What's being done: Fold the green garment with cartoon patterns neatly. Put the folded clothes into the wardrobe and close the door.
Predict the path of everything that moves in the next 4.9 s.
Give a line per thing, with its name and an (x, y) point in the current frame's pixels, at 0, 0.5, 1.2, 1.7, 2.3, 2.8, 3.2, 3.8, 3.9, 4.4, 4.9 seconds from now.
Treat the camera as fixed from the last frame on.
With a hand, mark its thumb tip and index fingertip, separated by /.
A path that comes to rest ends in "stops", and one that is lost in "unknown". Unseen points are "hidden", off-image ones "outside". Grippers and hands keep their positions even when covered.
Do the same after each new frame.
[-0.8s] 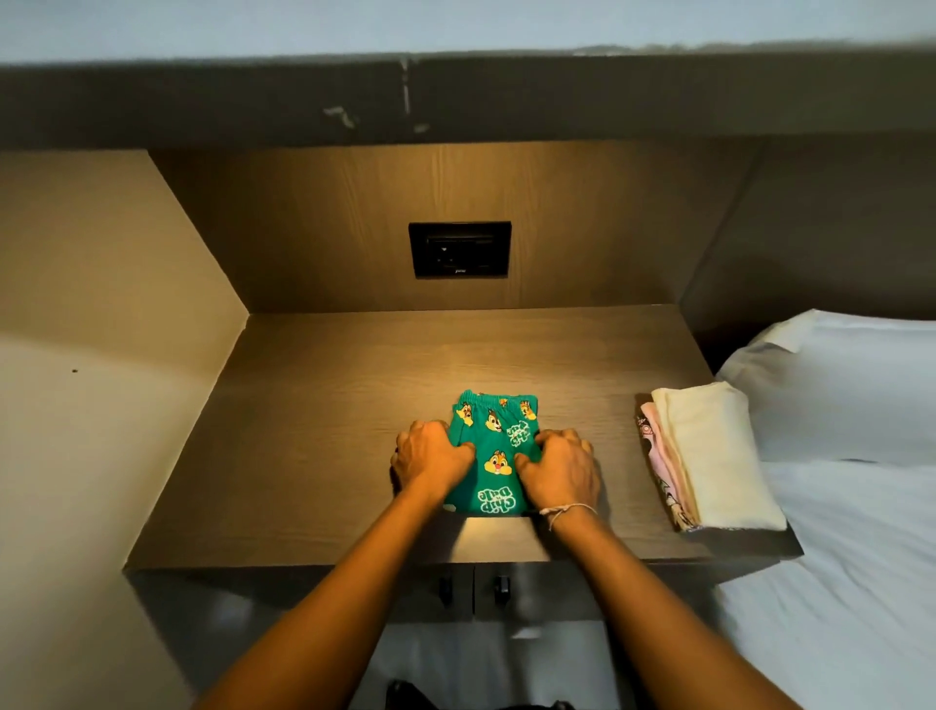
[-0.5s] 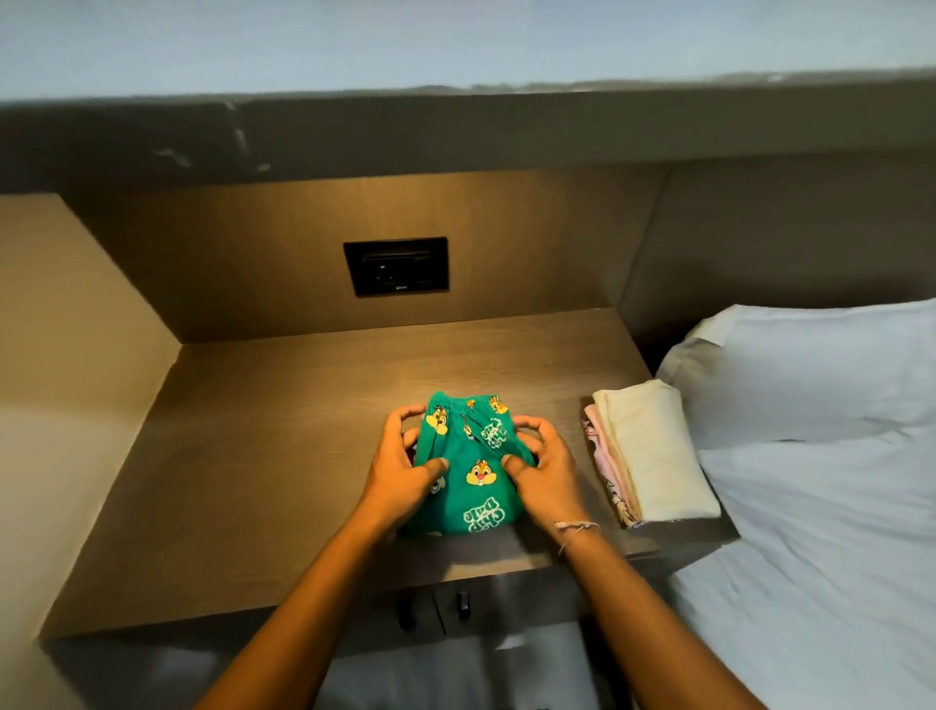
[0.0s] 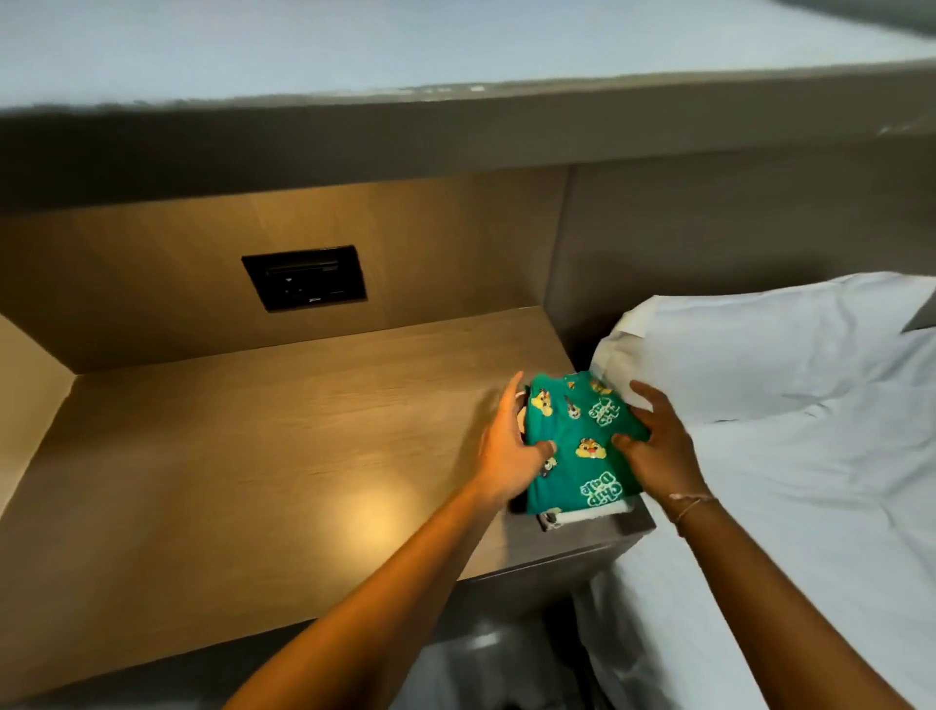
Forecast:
green cartoon-print garment: (581, 442) (556, 446) (535, 439) (354, 473) (340, 470) (374, 419) (479, 170) outside outside outside outside
stack of folded cream and pink clothes: (582, 514) (582, 514) (552, 518) (333, 571) (332, 570) outside hidden outside outside outside outside
left hand: (557, 442)/(523, 375) (558, 460)/(541, 411) (530, 441)/(508, 409) (306, 489)/(287, 458) (294, 489)/(275, 456) (264, 557)/(232, 482) unknown
right hand: (615, 431)/(627, 383) (582, 448)/(588, 408) (564, 442)/(575, 408) (351, 485)/(374, 436) (337, 477)/(356, 426) (346, 538)/(362, 443) unknown

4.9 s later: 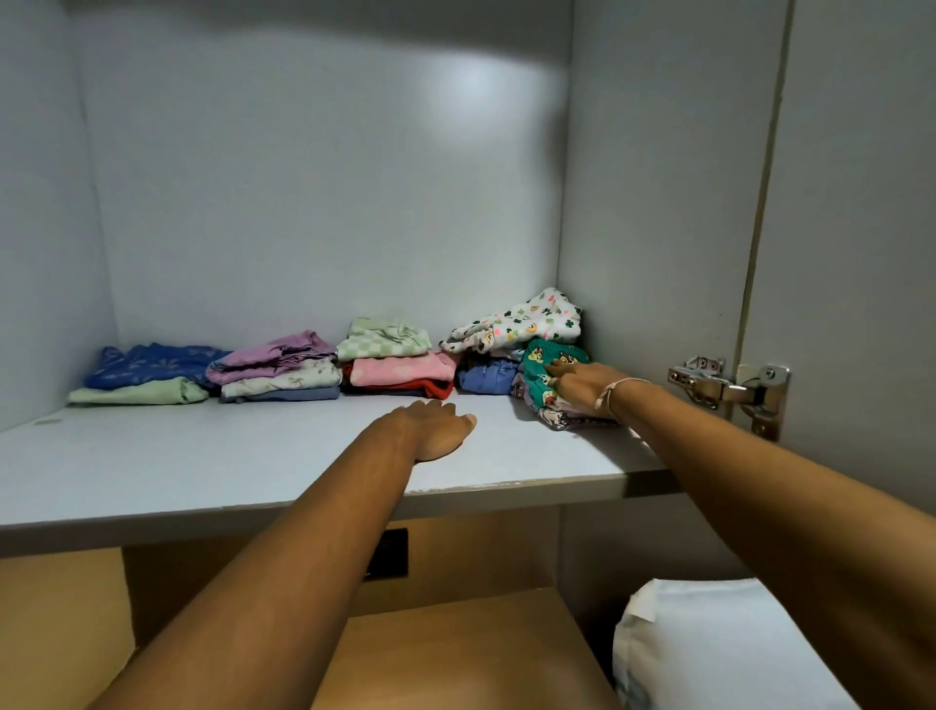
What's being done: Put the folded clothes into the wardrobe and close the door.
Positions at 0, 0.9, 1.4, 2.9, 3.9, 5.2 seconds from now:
brown wardrobe door with black handle: hidden hidden hidden outside (53, 35) (53, 35)
brown wardrobe door with black handle: (858, 263) (858, 263) (858, 263) (858, 263) outside (571, 103)

